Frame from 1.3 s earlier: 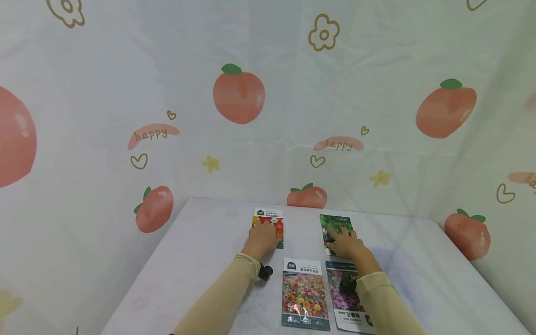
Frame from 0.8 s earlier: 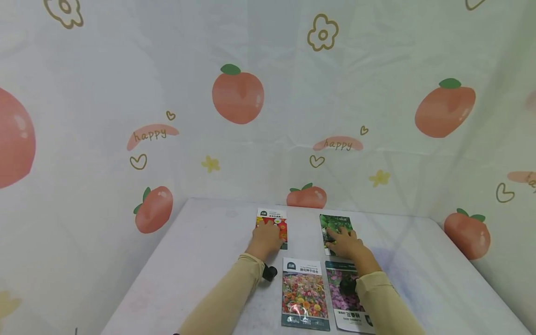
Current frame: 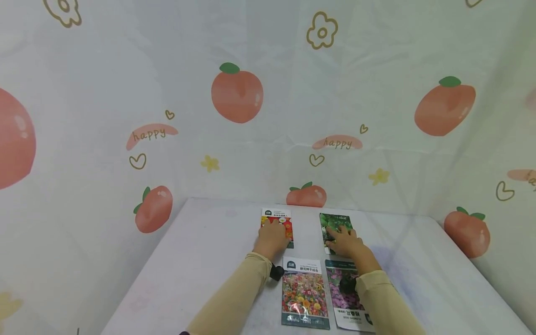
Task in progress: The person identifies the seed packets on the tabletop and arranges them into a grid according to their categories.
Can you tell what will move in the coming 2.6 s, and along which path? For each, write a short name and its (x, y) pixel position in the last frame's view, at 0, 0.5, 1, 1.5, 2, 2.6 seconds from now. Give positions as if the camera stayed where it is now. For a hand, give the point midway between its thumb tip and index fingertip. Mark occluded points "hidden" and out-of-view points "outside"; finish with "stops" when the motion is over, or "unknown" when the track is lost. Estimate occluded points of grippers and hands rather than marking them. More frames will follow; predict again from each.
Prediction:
red and yellow flower seed packet: (277, 228) (281, 229) (286, 229) (291, 230) (296, 231) (299, 232)
left hand: (284, 238) (287, 239) (293, 240) (298, 240) (303, 241) (307, 241)

